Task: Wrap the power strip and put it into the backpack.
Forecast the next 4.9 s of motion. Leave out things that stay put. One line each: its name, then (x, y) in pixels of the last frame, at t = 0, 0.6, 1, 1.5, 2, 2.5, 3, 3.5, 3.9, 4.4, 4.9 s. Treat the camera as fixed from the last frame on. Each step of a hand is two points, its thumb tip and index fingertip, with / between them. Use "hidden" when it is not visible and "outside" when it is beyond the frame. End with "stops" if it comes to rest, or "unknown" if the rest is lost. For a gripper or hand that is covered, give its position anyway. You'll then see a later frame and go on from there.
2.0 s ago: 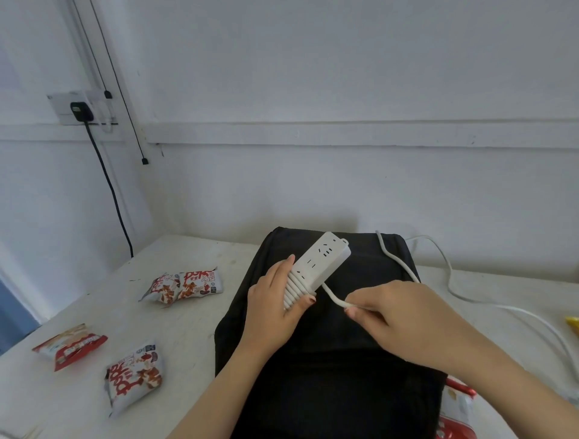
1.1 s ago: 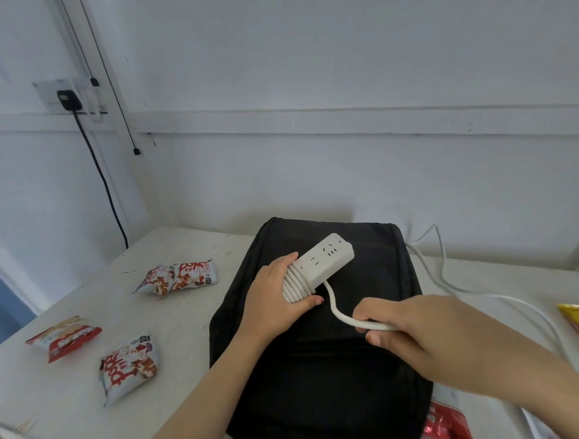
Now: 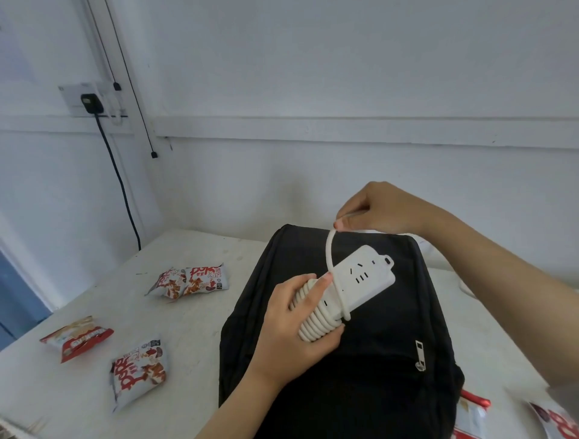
white power strip with cord: (344, 291) (329, 273) (291, 252) (292, 246) (326, 264) (373, 290) (367, 278) (319, 251) (322, 270) (328, 275) (328, 274)
left hand: (342, 324)/(324, 267) (334, 305)/(312, 261) (306, 279)/(273, 243) (304, 275)/(274, 239) (335, 290)/(303, 242) (367, 329)/(349, 256) (367, 313)/(352, 265) (339, 280)/(308, 241) (338, 293)/(310, 262) (340, 302)/(314, 262) (337, 299)/(313, 262)
right hand: (334, 225)/(335, 232) (346, 272)/(340, 287) (355, 288)/(372, 294) (358, 291)/(377, 298) (348, 323)/(372, 335) (356, 229)/(369, 224) (365, 238)/(358, 242) (387, 275)/(395, 289) (387, 307)/(382, 301) (386, 321)/(382, 313) (397, 347)/(411, 357)

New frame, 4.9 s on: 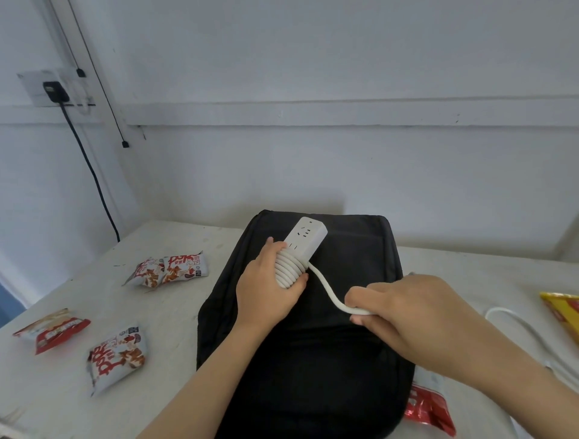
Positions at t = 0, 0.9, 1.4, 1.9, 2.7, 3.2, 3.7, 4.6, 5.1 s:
white power strip with cord: (298, 252) (331, 251) (352, 241) (312, 219) (298, 198) (346, 215) (372, 223) (389, 242) (392, 256)
left hand: (309, 276)/(285, 243) (332, 278)/(309, 215) (350, 270)/(355, 226) (324, 248)/(295, 209) (314, 220)/(285, 189) (351, 242)/(334, 206) (374, 250)/(350, 198) (400, 264)/(365, 223) (396, 275)/(387, 221)
right hand: (357, 312)/(371, 321) (329, 203)/(329, 213) (334, 171)/(352, 166) (342, 207)/(323, 201) (369, 243)/(360, 253) (388, 248)/(411, 269) (425, 262)/(419, 273) (409, 215)/(400, 220) (396, 190)/(392, 194)

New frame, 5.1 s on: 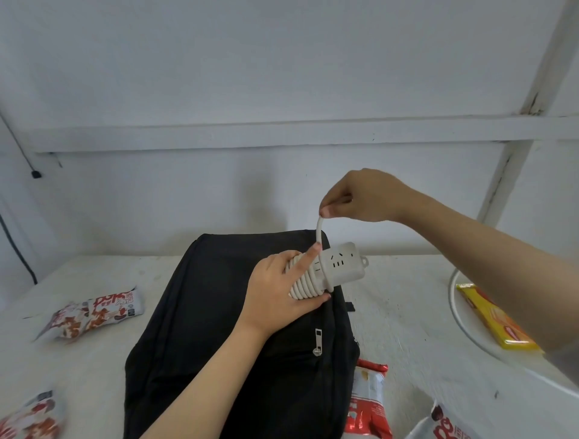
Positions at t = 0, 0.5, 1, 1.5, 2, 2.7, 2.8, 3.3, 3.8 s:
white power strip with cord: (321, 272) (313, 264) (295, 244) (302, 237) (319, 244) (323, 250) (323, 253) (325, 264) (316, 254)
left hand: (328, 290)/(313, 239) (327, 284)/(304, 244) (314, 257)/(289, 231) (318, 246)/(294, 225) (331, 262)/(308, 224) (337, 271)/(312, 234) (337, 272)/(313, 234) (333, 284)/(316, 232) (324, 272)/(306, 238)
right hand: (319, 209)/(316, 212) (347, 246)/(326, 253) (352, 252)/(355, 260) (371, 269)/(355, 255) (351, 284)/(358, 297) (355, 283)/(375, 297) (349, 272)/(357, 280) (320, 228)/(327, 217) (325, 232)/(322, 238)

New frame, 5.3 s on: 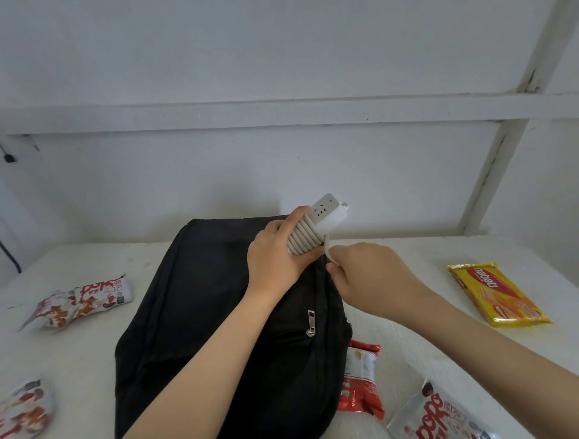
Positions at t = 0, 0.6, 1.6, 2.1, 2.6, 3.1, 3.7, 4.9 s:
white power strip with cord: (312, 227) (312, 223) (326, 245) (297, 218) (307, 217) (305, 216) (322, 221) (332, 230)
left hand: (324, 246)/(305, 208) (325, 239)/(302, 207) (333, 261)/(326, 222) (311, 230)/(288, 196) (323, 230)/(299, 193) (324, 230)/(301, 196) (335, 239)/(314, 202) (341, 250)/(323, 196)
right hand: (328, 256)/(342, 266) (349, 268)/(353, 280) (319, 200)/(331, 196) (331, 208)/(335, 220) (353, 205)/(344, 219) (331, 233)/(346, 256) (364, 241)/(348, 215) (380, 264)/(389, 270)

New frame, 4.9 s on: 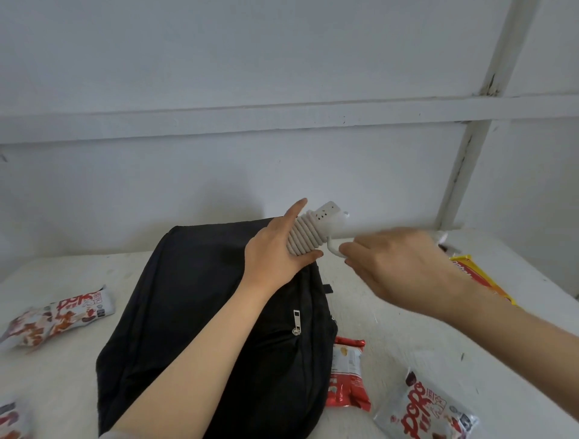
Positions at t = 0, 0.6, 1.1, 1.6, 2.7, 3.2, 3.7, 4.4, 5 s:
white power strip with cord: (313, 230) (324, 260) (315, 243) (291, 220) (291, 248) (276, 284) (253, 298) (148, 359) (123, 404)
black backpack: (219, 328) (219, 328) (219, 328) (219, 328) (219, 328) (219, 328) (219, 328) (213, 342) (210, 337)
left hand: (323, 249)/(303, 197) (330, 280)/(334, 240) (323, 263)/(310, 221) (304, 229)/(283, 193) (235, 214)/(276, 200) (247, 244)/(264, 236) outside/(208, 366) (165, 387)/(181, 350) (163, 376)/(182, 323)
right hand: (360, 261)/(368, 266) (327, 224)/(324, 217) (342, 222)/(334, 233) (318, 223)/(330, 178) (276, 244)/(300, 195) (271, 265)/(278, 239) (252, 278)/(266, 245) (176, 351)/(236, 260) outside/(164, 345)

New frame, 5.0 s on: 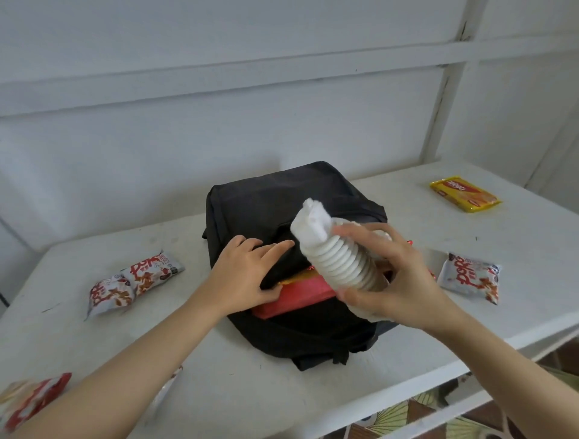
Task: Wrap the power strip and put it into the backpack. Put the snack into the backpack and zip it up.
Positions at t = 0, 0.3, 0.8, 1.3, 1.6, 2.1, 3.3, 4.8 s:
white power strip with cord: (340, 258) (311, 292) (274, 299) (276, 288) (278, 288) (281, 302) hidden hidden
red and silver snack packet: (418, 256) (418, 256) (418, 256) (418, 256) (418, 256) (418, 256) (417, 260) (268, 204)
white Popo snack packet: (470, 276) (470, 276) (470, 276) (470, 276) (470, 276) (470, 276) (471, 271) (335, 206)
left hand: (284, 286)/(289, 243) (277, 262)/(285, 218) (256, 238)/(273, 188) (256, 242)/(269, 190) (265, 251)/(257, 194) (278, 255)/(280, 220) (436, 277)/(425, 240) (308, 240)/(313, 218)
right hand: (341, 291)/(337, 227) (331, 311)/(293, 288) (296, 317)/(270, 278) (295, 307)/(283, 251) (298, 300)/(295, 248) (359, 203)/(336, 197) (451, 287)/(463, 245) (327, 214)/(326, 206)

